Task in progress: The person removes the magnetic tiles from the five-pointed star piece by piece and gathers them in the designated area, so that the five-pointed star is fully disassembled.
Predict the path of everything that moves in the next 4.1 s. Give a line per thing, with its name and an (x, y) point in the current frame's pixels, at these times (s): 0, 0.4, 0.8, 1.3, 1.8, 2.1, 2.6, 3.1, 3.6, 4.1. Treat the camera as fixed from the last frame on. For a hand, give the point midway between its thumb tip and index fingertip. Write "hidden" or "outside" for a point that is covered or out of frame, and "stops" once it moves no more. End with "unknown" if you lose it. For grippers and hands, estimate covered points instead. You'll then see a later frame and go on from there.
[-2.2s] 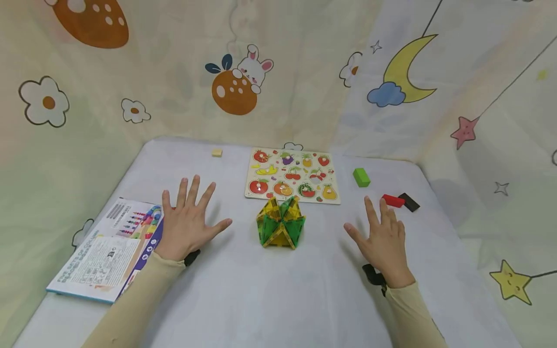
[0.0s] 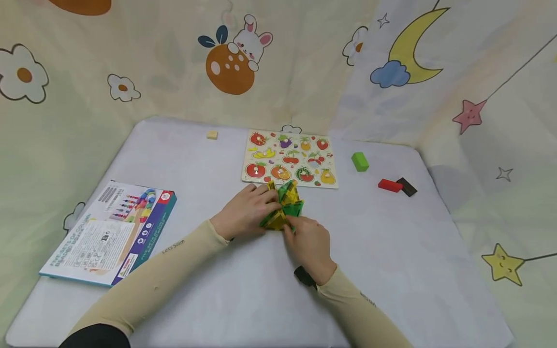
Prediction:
yellow triangular magnetic tile: hidden hidden (288, 222) (289, 223) (322, 227) (346, 216) stops
right hand: (287, 223) (287, 222) (289, 222) (291, 228) (329, 228) (354, 220) (355, 215) (287, 225) stops

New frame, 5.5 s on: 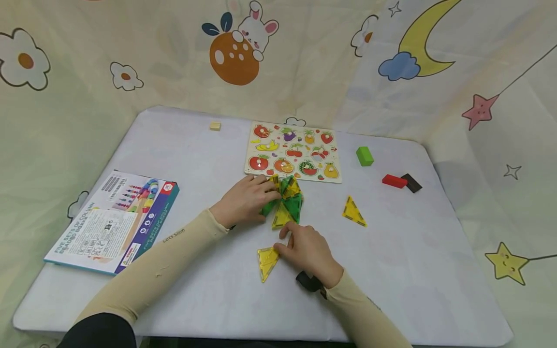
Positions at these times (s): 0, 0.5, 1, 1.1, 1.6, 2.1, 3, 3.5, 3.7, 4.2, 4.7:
green triangular magnetic tile: hidden hidden hidden hidden hidden hidden hidden (290, 214) (297, 215) (347, 232) (362, 233)
small purple triangular tile: hidden (276, 183) (276, 183) (275, 183) (274, 184) (270, 185) (268, 200) (271, 210) (272, 214) stops
yellow triangular magnetic tile: (281, 218) (281, 221) (283, 222) (283, 222) (285, 220) (292, 215) (300, 207) (304, 197) stops
left hand: (275, 210) (275, 210) (275, 208) (274, 207) (264, 205) (267, 211) (265, 214) (274, 226) stops
right hand: (279, 244) (275, 224) (280, 226) (279, 227) (281, 223) (293, 225) (306, 216) (290, 224) (300, 229) (354, 238) (369, 236)

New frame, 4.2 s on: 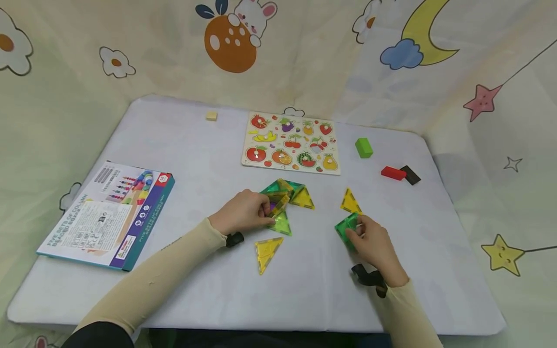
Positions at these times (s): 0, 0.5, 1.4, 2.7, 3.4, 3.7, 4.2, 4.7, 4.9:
green triangular magnetic tile: (347, 228) (362, 229) (386, 224) stops
small lime green triangular tile: (282, 224) (282, 224) (285, 221) (323, 227) (352, 224) (355, 228) stops
left hand: (272, 222) (273, 221) (276, 206) (274, 212) (275, 211) (277, 207) (280, 212) stops
right hand: (352, 231) (368, 230) (285, 223) (322, 228) (343, 218) (300, 214) (282, 215) stops

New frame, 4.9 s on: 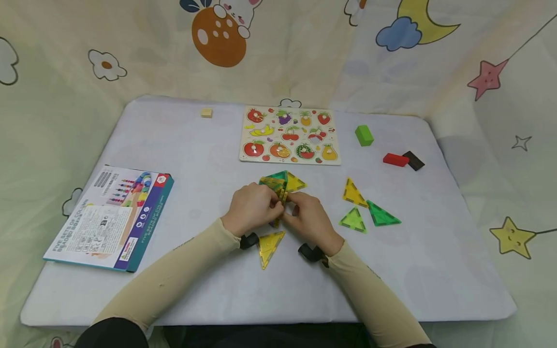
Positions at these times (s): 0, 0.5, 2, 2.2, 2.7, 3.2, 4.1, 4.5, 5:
yellow triangular magnetic tile: (282, 205) (293, 210) hidden (313, 257) stops
yellow triangular magnetic tile: hidden hidden hidden (274, 198) (268, 194) (294, 191) (310, 186) stops
small purple triangular tile: (268, 214) (268, 214) (268, 214) (268, 214) (268, 214) (268, 214) (267, 208) (270, 209) (294, 211)
small teal triangular tile: (280, 176) (280, 176) (280, 176) (275, 175) (262, 176) stops
yellow triangular magnetic tile: (294, 182) (294, 182) (294, 182) (288, 181) (277, 176) stops
left hand: (279, 210) (275, 209) (269, 200) (266, 202) (263, 206) (263, 206) (265, 200) stops
right hand: (282, 210) (294, 210) (277, 216) (276, 216) (285, 214) (314, 199) (269, 209) (274, 210) (297, 212)

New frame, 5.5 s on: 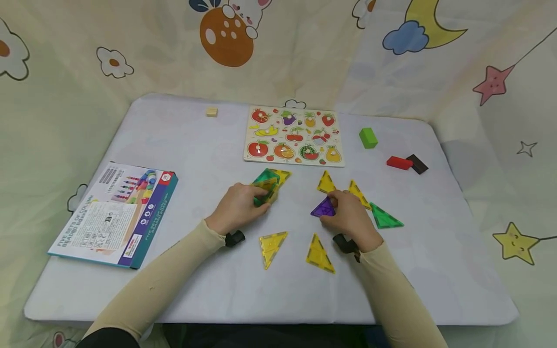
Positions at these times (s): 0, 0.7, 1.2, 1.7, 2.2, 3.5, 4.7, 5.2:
small purple triangular tile: (324, 209) (352, 208) stops
yellow triangular magnetic tile: hidden (277, 196) (273, 197) (274, 195) (279, 204) (307, 220) (316, 216) (316, 216)
green triangular magnetic tile: hidden hidden hidden hidden hidden (263, 201) (288, 191) (283, 190)
yellow triangular magnetic tile: hidden hidden hidden hidden hidden (267, 184) (258, 191) (259, 189)
yellow triangular magnetic tile: (281, 176) (281, 176) (281, 176) (281, 176) (281, 176) (281, 176) (252, 175) (245, 180)
left hand: (271, 202) (272, 202) (271, 202) (271, 202) (270, 200) (268, 188) (258, 198) (255, 194)
right hand: (326, 208) (278, 199) (275, 198) (275, 198) (281, 201) (296, 203) (295, 192) (277, 196)

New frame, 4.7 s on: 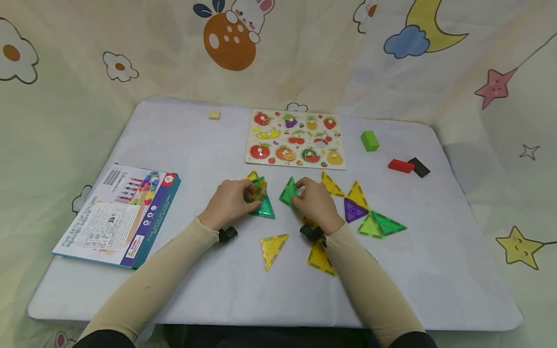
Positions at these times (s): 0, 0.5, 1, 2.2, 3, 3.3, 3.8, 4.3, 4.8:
green triangular magnetic tile: (289, 193) (285, 192) (325, 186) stops
small teal triangular tile: (265, 209) (265, 209) (264, 206) (283, 204) (294, 200) (307, 198) stops
green triangular magnetic tile: (255, 187) (254, 186) (251, 186) (250, 196) (250, 197) (251, 187) stops
left hand: (260, 200) (257, 196) (254, 190) (266, 195) (252, 197) (256, 202) (252, 207) stops
right hand: (296, 194) (278, 198) (265, 208) (284, 205) (283, 195) (257, 199) (257, 199) (258, 201) (274, 200)

